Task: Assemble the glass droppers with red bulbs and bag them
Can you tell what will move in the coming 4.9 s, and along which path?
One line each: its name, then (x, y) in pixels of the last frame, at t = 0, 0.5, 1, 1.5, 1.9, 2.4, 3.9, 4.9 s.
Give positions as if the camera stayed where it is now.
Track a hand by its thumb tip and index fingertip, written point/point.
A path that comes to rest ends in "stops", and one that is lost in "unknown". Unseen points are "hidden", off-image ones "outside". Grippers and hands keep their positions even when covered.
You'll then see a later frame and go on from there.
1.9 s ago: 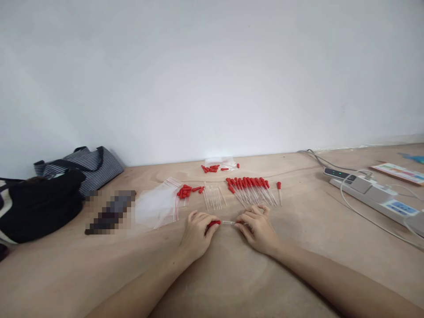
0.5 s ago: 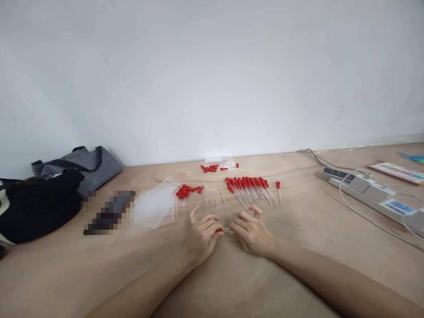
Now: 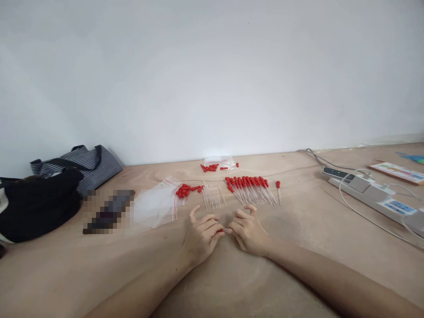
red rubber bulb: (219, 231) (215, 228) (222, 199) (226, 187) stops
glass dropper tube: (227, 231) (226, 227) (232, 209) hidden hidden hidden (232, 199) (232, 199)
red rubber bulb: (200, 188) (200, 188) (200, 188) (200, 188) (200, 187) (205, 196) (214, 223) (217, 233)
left hand: (224, 230)/(224, 234) (218, 227)/(218, 230) (207, 216)/(209, 204) (199, 206)/(201, 202) (200, 189)/(200, 190) (202, 198)/(203, 198) (215, 223)/(218, 225) (220, 231)/(221, 236)
right hand: (230, 227)/(234, 235) (232, 228)/(234, 230) (237, 212)/(239, 218) (227, 194)/(230, 196) (222, 192)/(224, 192) (228, 194)/(229, 194) (233, 226)/(232, 229) (235, 230)/(232, 234)

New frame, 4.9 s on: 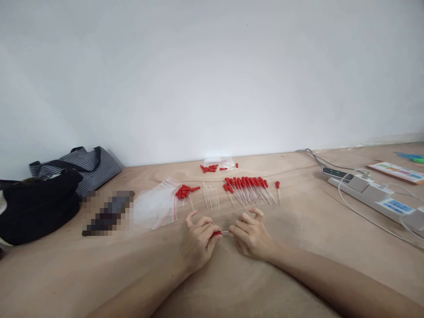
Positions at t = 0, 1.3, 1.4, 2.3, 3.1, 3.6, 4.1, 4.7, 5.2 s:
red rubber bulb: (217, 234) (222, 188) (222, 187) (218, 188) stops
glass dropper tube: (227, 232) hidden hidden (225, 199) stops
red rubber bulb: hidden hidden hidden (180, 195) (213, 225) (211, 220) (210, 221) (213, 225) (214, 229)
glass dropper tube: hidden hidden hidden hidden (230, 221) (231, 218) (224, 224) (222, 227) (224, 228)
left hand: (220, 232)/(220, 237) (193, 208)/(189, 209) (189, 206)/(187, 206) (184, 195)/(183, 195) (214, 229)/(217, 219) (211, 222)/(214, 223) (212, 222)/(215, 223) (213, 224)/(216, 226) (216, 228)/(218, 232)
right hand: (235, 231)/(232, 235) (226, 197)/(225, 197) (226, 197)/(224, 197) unknown

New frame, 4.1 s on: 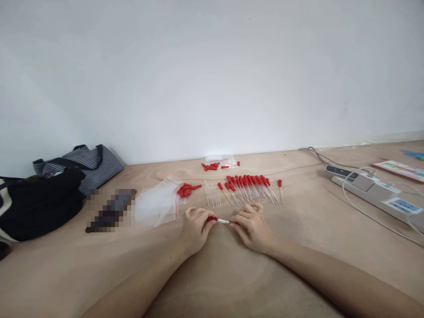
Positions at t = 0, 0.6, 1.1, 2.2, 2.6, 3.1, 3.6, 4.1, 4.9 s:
red rubber bulb: (212, 218) (214, 223) (215, 227) (211, 221) (229, 187) (224, 185) stops
glass dropper tube: (225, 222) (224, 224) (225, 226) (224, 224) hidden hidden hidden (232, 196) (232, 196)
red rubber bulb: (197, 186) (197, 186) (197, 186) (197, 186) (197, 186) (197, 186) (198, 187) (213, 223) (215, 222)
left hand: (213, 220)/(216, 221) (215, 221)/(218, 224) (217, 225)/(219, 229) (215, 222)/(217, 219) (202, 214)/(203, 209) (197, 200)/(198, 197) (195, 186)/(198, 187) (210, 223)/(214, 221) (216, 222)/(220, 225)
right hand: (234, 223)/(230, 225) (231, 227)/(229, 231) (235, 226)/(232, 230) (231, 225)/(230, 228) (233, 197)/(234, 203) (223, 195)/(226, 199) (219, 193)/(222, 197) (241, 222)/(241, 224) (238, 224)/(235, 227)

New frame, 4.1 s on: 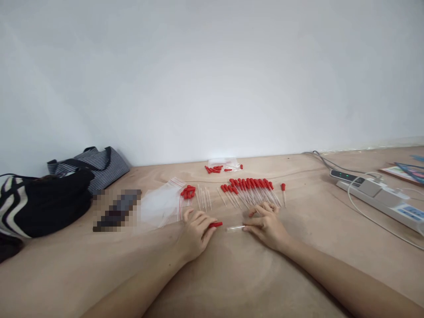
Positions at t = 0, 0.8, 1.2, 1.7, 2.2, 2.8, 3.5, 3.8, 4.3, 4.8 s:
red rubber bulb: (216, 224) (218, 224) (217, 225) (217, 227) (216, 229) (215, 231) (212, 225) (213, 228) (213, 229) (221, 188)
glass dropper tube: (236, 228) (233, 227) (230, 223) (229, 227) (229, 229) (229, 230) (226, 226) (226, 229) (227, 230) hidden
left hand: (213, 225)/(216, 223) (218, 224)/(222, 227) (219, 225)/(221, 226) (218, 226)/(223, 227) (220, 230)/(222, 230) (221, 232)/(223, 231) (219, 230)/(220, 222) (220, 231)/(223, 222) (220, 232)/(224, 217) (196, 208)/(196, 203)
right hand: (244, 225)/(243, 227) (241, 227)/(238, 229) (239, 225)/(237, 228) (237, 230)/(233, 234) (239, 230)/(236, 235) (234, 227)/(233, 234) (232, 227)/(232, 229) (233, 228)/(234, 235) (233, 228)/(236, 235) (227, 193)/(227, 197)

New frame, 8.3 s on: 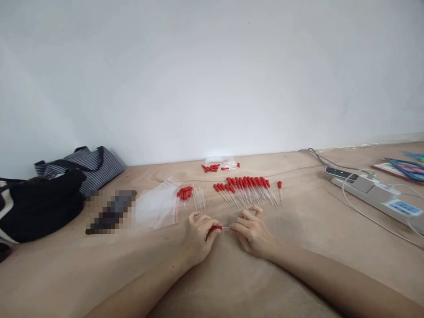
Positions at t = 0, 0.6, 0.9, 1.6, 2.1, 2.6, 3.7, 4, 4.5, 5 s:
red rubber bulb: (217, 228) (216, 233) (215, 233) (210, 222) (232, 189) hidden hidden hidden hidden hidden
red rubber bulb: hidden hidden hidden hidden hidden (182, 191) (213, 227) (217, 226) (212, 224) (213, 224)
left hand: (218, 229)/(220, 232) (221, 233)/(221, 236) (221, 232)/(221, 235) (213, 224)/(213, 219) (200, 211)/(200, 209) (187, 190)/(186, 188) (214, 229)/(217, 226) (216, 227)/(220, 226) (214, 224)/(218, 225) (213, 224)/(218, 225)
right hand: (234, 228)/(232, 234) (230, 229)/(233, 236) (227, 229)/(231, 237) (234, 222)/(231, 225) (234, 195)/(234, 202) (212, 197)/(215, 200) (240, 221)/(239, 219) (239, 219)/(237, 222) (236, 226)/(236, 231) (238, 227)/(228, 228)

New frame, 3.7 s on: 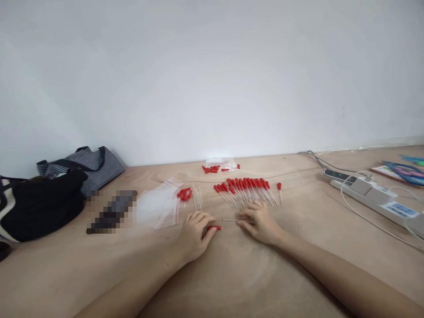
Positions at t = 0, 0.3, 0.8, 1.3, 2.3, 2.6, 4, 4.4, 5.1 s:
red rubber bulb: (214, 228) (218, 227) (213, 225) (214, 224) (214, 232) (213, 234) (215, 188) (209, 190) hidden
glass dropper tube: (231, 221) (231, 220) (227, 225) (224, 224) (226, 231) (225, 233) hidden hidden hidden
left hand: (215, 229)/(218, 226) (217, 228)/(220, 227) (215, 225)/(218, 226) (214, 224)/(218, 225) (218, 232)/(220, 236) (219, 234)/(220, 237) (192, 208)/(191, 201) (182, 193)/(182, 191) (189, 189)/(188, 189)
right hand: (240, 222)/(240, 220) (240, 220)/(237, 222) (236, 227)/(236, 232) (238, 227)/(228, 228) (235, 229)/(230, 233) (234, 230)/(230, 236) (218, 194)/(218, 195) (209, 192)/(212, 194) (202, 194)/(205, 196)

